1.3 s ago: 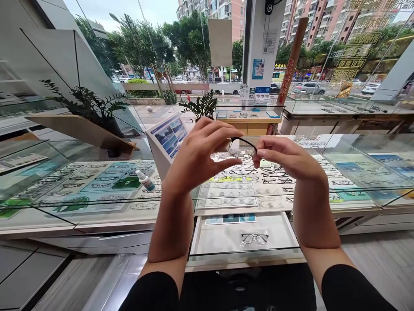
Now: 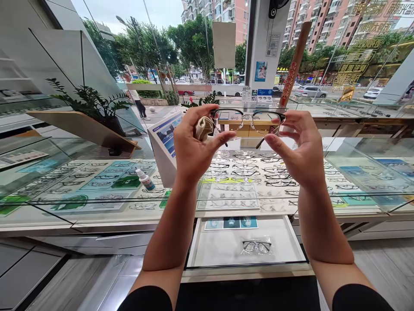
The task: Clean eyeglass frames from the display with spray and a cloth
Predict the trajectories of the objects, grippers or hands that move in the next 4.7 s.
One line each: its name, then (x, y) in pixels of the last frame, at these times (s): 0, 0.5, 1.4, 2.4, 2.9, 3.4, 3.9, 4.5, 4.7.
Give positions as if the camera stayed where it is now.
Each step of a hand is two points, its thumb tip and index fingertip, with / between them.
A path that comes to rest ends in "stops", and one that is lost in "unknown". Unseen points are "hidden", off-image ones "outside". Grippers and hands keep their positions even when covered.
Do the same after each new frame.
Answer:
beige cleaning cloth: (204, 128) (204, 130) (208, 133) (210, 133) (207, 134) (209, 136) stops
left hand: (239, 136)/(220, 108) (238, 134)/(222, 112) (235, 135)/(219, 112) (238, 131)/(217, 105) (235, 130)/(210, 102) (236, 132)/(212, 107) stops
right hand: (264, 139)/(277, 117) (266, 139)/(276, 112) (265, 134)/(276, 116) (264, 133)/(276, 106) (278, 128)/(277, 110) (287, 123)/(281, 117) stops

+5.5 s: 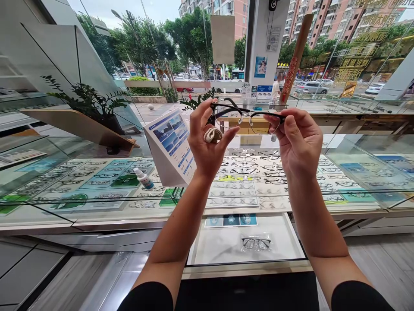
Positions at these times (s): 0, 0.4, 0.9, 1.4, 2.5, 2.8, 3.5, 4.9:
black half-rim eyeglasses: (246, 117) (247, 118) (246, 117) (241, 127) (256, 144) (262, 148) (271, 156) (256, 160)
beige cleaning cloth: (213, 135) (215, 135) (214, 136) (216, 137) (214, 135) (217, 136) (218, 137) (227, 171)
right hand: (286, 120)/(277, 112) (286, 116)/(277, 112) (280, 117)/(273, 115) (260, 128)/(258, 128) (255, 146)/(260, 150) (262, 147)/(267, 149) (276, 148)/(279, 152) (270, 144)/(264, 136)

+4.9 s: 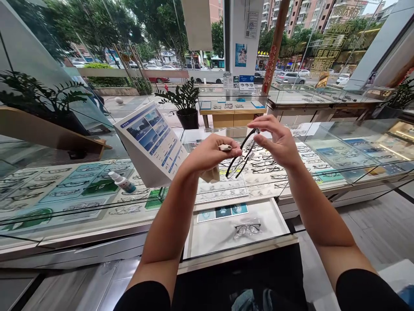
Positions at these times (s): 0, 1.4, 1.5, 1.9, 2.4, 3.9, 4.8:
black half-rim eyeglasses: (241, 153) (238, 149) (237, 152) (231, 161) (236, 156) (254, 146) hidden
beige cleaning cloth: (213, 166) (226, 146) (228, 148) (219, 159) (228, 155) (217, 148) (216, 148)
left hand: (249, 153)/(237, 158) (236, 149)/(235, 152) (232, 153)/(235, 155) (234, 159)/(234, 161) (234, 164)/(235, 164) (239, 152)/(230, 149) (236, 149)/(229, 149)
right hand: (253, 137)/(247, 129) (240, 148)/(236, 147) (239, 150)/(234, 149) (241, 154)/(234, 153) (240, 156)/(238, 161) (260, 144)/(259, 146) (260, 149)/(259, 151)

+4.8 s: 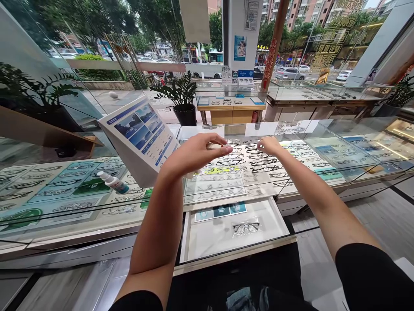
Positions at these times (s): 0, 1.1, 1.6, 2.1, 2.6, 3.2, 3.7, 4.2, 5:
dark thin-rimmed eyeglasses: (254, 143) (239, 136) (224, 163) (220, 173) (229, 171) (237, 170) (236, 163) (236, 162) (254, 149)
beige cleaning cloth: (214, 147) (201, 169) (211, 201) (217, 201) (216, 189) (208, 165) (209, 166) (225, 176) (220, 181)
left hand: (235, 148)/(227, 148) (234, 145)/(223, 152) (227, 167)/(229, 172) (227, 172)/(222, 171) (232, 171)/(226, 165) (213, 165)/(210, 152) (213, 162)/(210, 154) (230, 174)/(233, 171) (224, 178)/(225, 170)
right hand: (259, 147)/(258, 149) (249, 142)/(241, 138) (235, 168)/(225, 162) (234, 177)/(221, 173) (229, 170)/(231, 172) (237, 168)/(240, 170) (239, 161)/(242, 163) (240, 162)/(242, 165) (254, 147)/(254, 149)

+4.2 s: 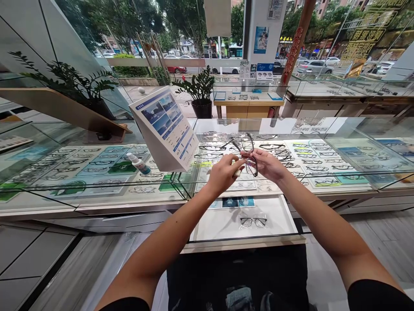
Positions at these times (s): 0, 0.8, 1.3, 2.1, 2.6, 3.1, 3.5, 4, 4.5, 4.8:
dark thin-rimmed eyeglasses: (248, 154) (268, 141) (266, 143) (299, 127) (288, 130) (261, 146) (250, 157) (246, 161) (241, 170) (241, 170)
beige cleaning cloth: (235, 167) (230, 171) (208, 170) (218, 173) stops
small spray bottle with teal label: (139, 164) (139, 164) (139, 164) (139, 164) (125, 165) (226, 152) (222, 163) (221, 164) stops
left hand: (241, 165)/(244, 162) (234, 169)/(236, 161) (234, 171)/(237, 169) (150, 164)/(121, 162) (143, 162)/(131, 162) (230, 144)/(230, 155) (213, 145)/(224, 170) (216, 147)/(224, 172) (230, 156)/(225, 174) (231, 157)/(223, 175)
right hand: (252, 153)/(253, 157) (268, 139)/(267, 141) (265, 142)/(265, 144) (299, 126)/(298, 130) (287, 130)/(288, 133) (261, 146)/(259, 149) (249, 156)/(250, 161) (245, 161)/(246, 166) (238, 170)/(239, 174) (239, 169)/(240, 174)

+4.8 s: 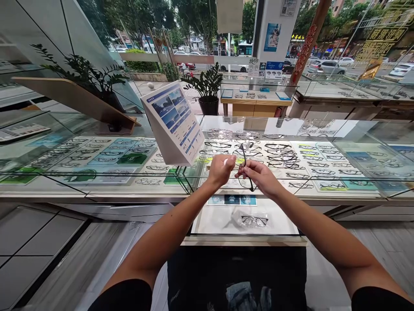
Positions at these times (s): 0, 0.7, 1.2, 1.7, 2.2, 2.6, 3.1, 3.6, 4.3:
dark thin-rimmed eyeglasses: (246, 168) (254, 159) (256, 157) (257, 156) (257, 155) (259, 154) (265, 151) (259, 155) (258, 155)
beige cleaning cloth: (223, 169) (223, 169) (223, 169) (223, 169) (223, 169) (223, 169) (235, 155) (231, 173) (245, 173)
small spray bottle with teal label: (226, 163) (240, 173) (137, 154) (138, 155) (142, 154) stops
left hand: (236, 154)/(227, 171) (253, 169)/(241, 179) (160, 156)/(149, 149) (152, 160)/(130, 153) (151, 160)/(124, 157) (223, 161)/(225, 160) (235, 156)/(235, 157) (239, 149)/(236, 160) (244, 152)/(240, 161)
right hand: (243, 167)/(244, 171) (253, 158)/(252, 162) (255, 154)/(255, 159) (256, 155)/(257, 159) (257, 154)/(257, 158) (259, 152)/(259, 156) (263, 148)/(263, 153) (259, 153)/(259, 157) (258, 154)/(257, 158)

